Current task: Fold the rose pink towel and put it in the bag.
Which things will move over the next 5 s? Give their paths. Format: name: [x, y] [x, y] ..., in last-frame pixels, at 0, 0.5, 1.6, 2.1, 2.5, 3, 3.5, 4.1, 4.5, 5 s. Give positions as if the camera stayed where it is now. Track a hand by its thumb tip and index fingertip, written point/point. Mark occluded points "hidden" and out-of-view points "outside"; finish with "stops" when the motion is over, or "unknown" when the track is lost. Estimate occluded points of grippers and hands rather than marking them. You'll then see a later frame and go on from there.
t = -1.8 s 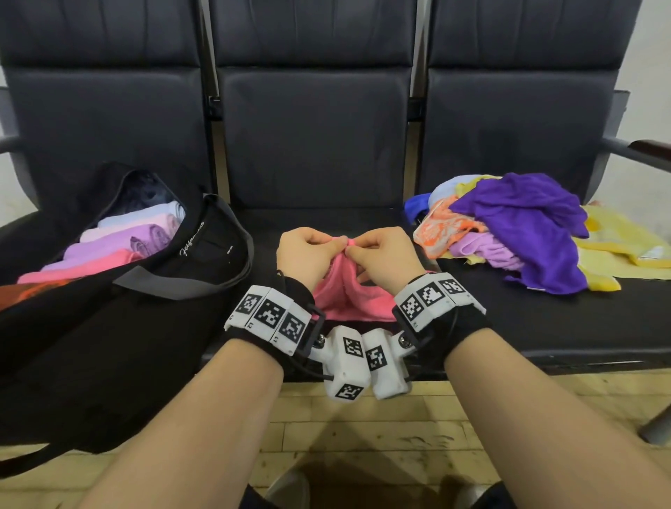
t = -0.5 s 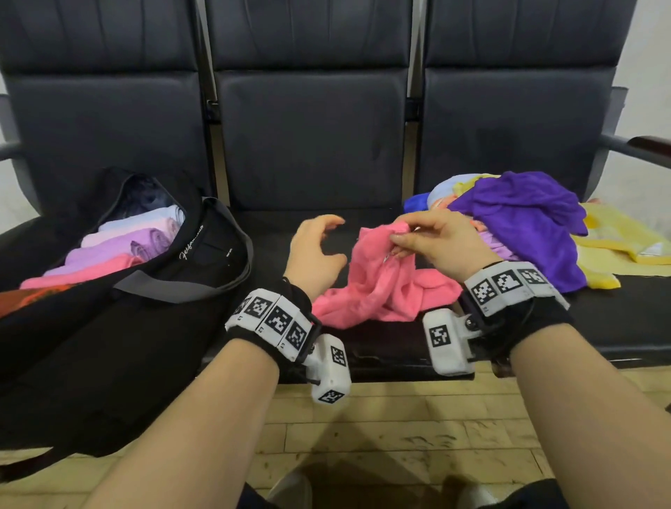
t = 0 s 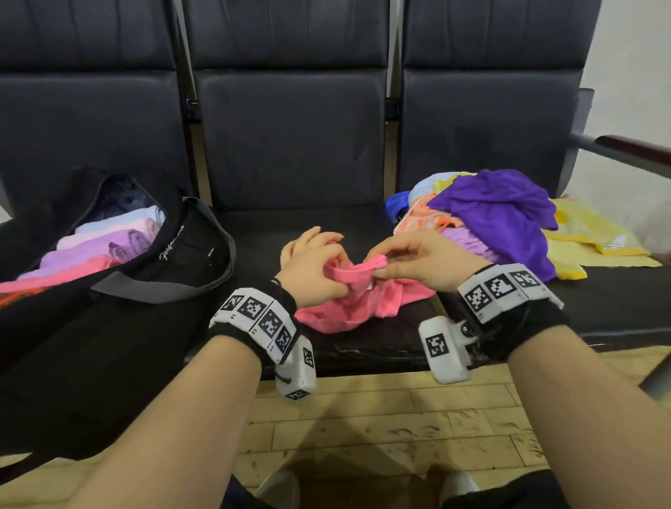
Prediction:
rose pink towel: [362, 297] [352, 300] [362, 304] [351, 289] [344, 288] [347, 256] [324, 194] [333, 196] [314, 127] [322, 276]
left hand: [347, 290]/[346, 272] [321, 299]/[330, 280] [365, 281]/[366, 279] [300, 269]/[308, 266] [285, 267]/[297, 269] [274, 219]/[289, 217] outside outside [265, 101]/[282, 83] [291, 320]/[297, 321]
right hand: [375, 276]/[365, 260] [375, 284]/[365, 272] [383, 284]/[374, 273] [383, 265]/[378, 253] [382, 264]/[382, 255] [390, 211]/[392, 210] [420, 18]/[426, 17] [399, 28]/[406, 11] [377, 111]/[381, 99] [385, 301]/[389, 308]

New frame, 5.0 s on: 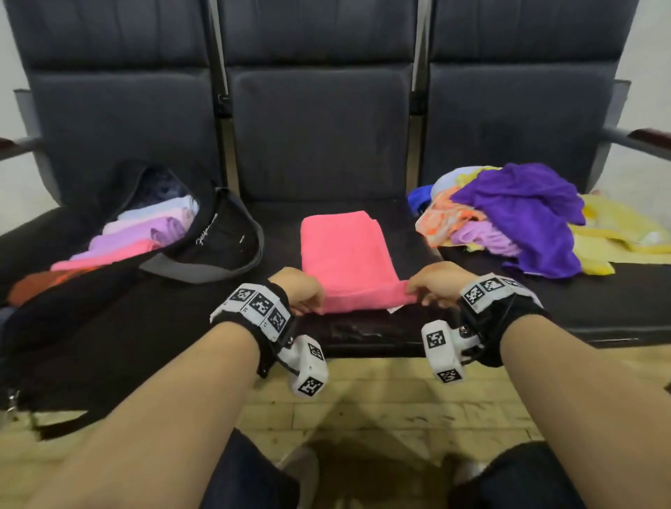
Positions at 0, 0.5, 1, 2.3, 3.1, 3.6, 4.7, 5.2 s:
rose pink towel: [347, 262] [346, 262] [345, 260] [346, 272] [348, 268] [349, 278] [353, 280] [350, 289]
left hand: [318, 302]/[323, 303] [314, 293]/[309, 294] [313, 287]/[313, 285] [314, 305]/[309, 299] [318, 306]/[321, 303] [316, 295]/[310, 299] [320, 319]/[327, 297] [313, 279]/[309, 289]
right hand: [408, 288]/[412, 294] [392, 299]/[400, 291] [397, 285]/[402, 280] [396, 295]/[397, 287] [398, 301]/[396, 298] [393, 284]/[409, 286] [393, 313]/[389, 296] [400, 286]/[403, 273]

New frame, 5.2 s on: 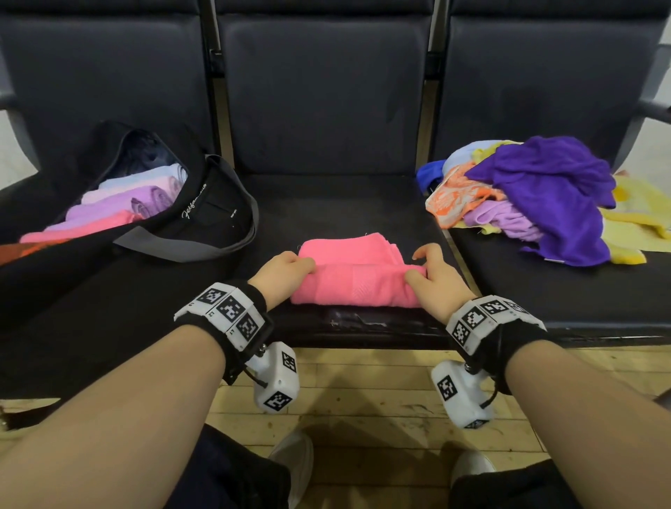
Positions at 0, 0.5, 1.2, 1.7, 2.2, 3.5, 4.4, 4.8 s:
rose pink towel: [352, 273] [350, 276] [356, 270] [356, 286] [362, 278] [365, 286] [358, 277] [351, 243]
left hand: [312, 262]/[307, 272] [308, 274]/[301, 271] [314, 281]/[313, 260] [315, 269]/[310, 267] [327, 293]/[322, 262] [317, 301]/[324, 265] [329, 259]/[311, 263] [308, 229]/[295, 228]
right hand: [409, 271]/[413, 258] [400, 275]/[416, 263] [404, 287]/[398, 264] [409, 271]/[409, 263] [401, 288]/[393, 259] [403, 308]/[398, 260] [418, 282]/[384, 257] [406, 264]/[397, 218]

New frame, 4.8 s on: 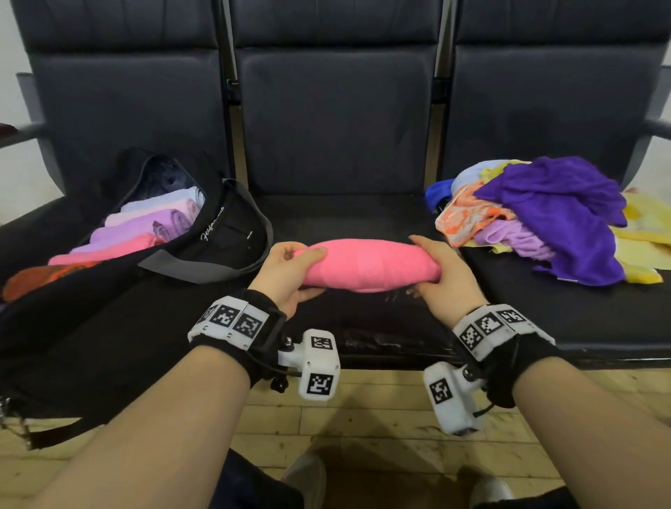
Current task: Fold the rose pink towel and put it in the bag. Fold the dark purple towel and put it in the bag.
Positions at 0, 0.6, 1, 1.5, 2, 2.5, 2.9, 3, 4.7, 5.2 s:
rose pink towel: [365, 264] [269, 215] [66, 184] [4, 200] [82, 139] [139, 163] [158, 195] [160, 198] [146, 185] [146, 185]
left hand: [323, 251]/[310, 250] [207, 188]/[195, 190] outside outside [17, 108]/[26, 129] [102, 153]/[97, 158] [128, 189]/[127, 195] [131, 190]/[128, 196] [135, 147]/[149, 153] [279, 95]/[274, 114]
right hand: [419, 285]/[409, 239] [325, 241]/[310, 200] [164, 209]/[135, 155] [70, 210]/[50, 173] [131, 150]/[126, 130] [176, 164]/[170, 148] [191, 192]/[184, 176] [187, 204]/[188, 180] [176, 151]/[182, 136] [381, 185]/[376, 164]

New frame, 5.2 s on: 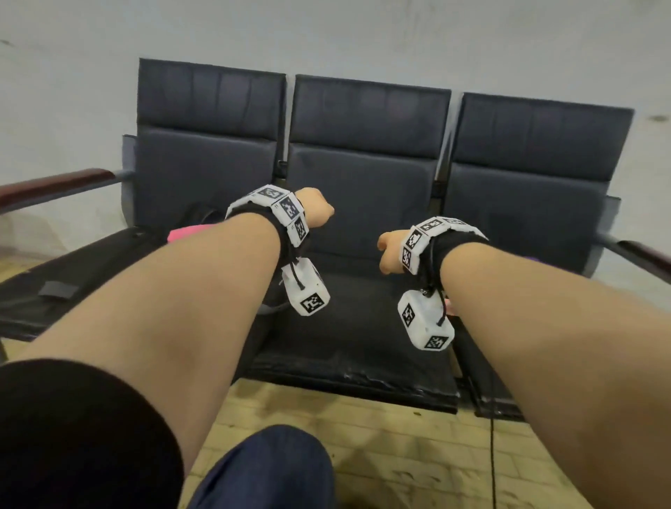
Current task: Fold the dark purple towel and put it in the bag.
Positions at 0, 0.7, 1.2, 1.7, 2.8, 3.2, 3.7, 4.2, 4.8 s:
dark purple towel: [494, 274] [494, 274] [502, 303] [504, 305] [374, 300] [382, 321] [379, 318] [381, 328] [388, 325]
left hand: [327, 208]/[320, 214] [445, 228]/[444, 225] [489, 265]/[480, 251] [487, 274]/[485, 273] [348, 234]/[349, 236] [362, 299]/[366, 297] [392, 316]/[385, 324] [392, 296]/[395, 301] [391, 287]/[400, 284]
right hand: [380, 268]/[379, 252] [506, 283]/[506, 278] [542, 280]/[544, 262] [537, 272]/[537, 274] [427, 234]/[431, 245] [409, 283]/[408, 299] [414, 288]/[403, 299] [407, 325]/[412, 299] [419, 303]/[419, 293]

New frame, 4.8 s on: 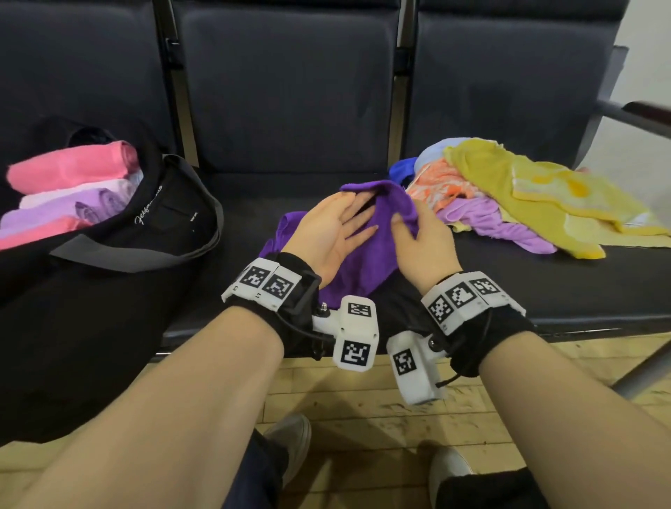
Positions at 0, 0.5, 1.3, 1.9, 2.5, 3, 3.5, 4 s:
dark purple towel: [359, 252] [365, 236] [360, 244] [387, 235] [372, 238] [366, 261] [383, 245] [365, 244]
left hand: [353, 196]/[366, 190] [336, 229]/[336, 227] [370, 214]/[374, 208] [352, 237]/[358, 229] [342, 205]/[342, 211] [396, 213]/[386, 207] [374, 223]/[364, 229] [349, 203]/[351, 202]
right hand: [397, 214]/[396, 200] [465, 181]/[460, 181] [365, 242]/[362, 194] [436, 192]/[434, 183] [443, 205]/[439, 207] [387, 235]/[372, 223] [455, 147]/[423, 176] [403, 196]/[406, 212]

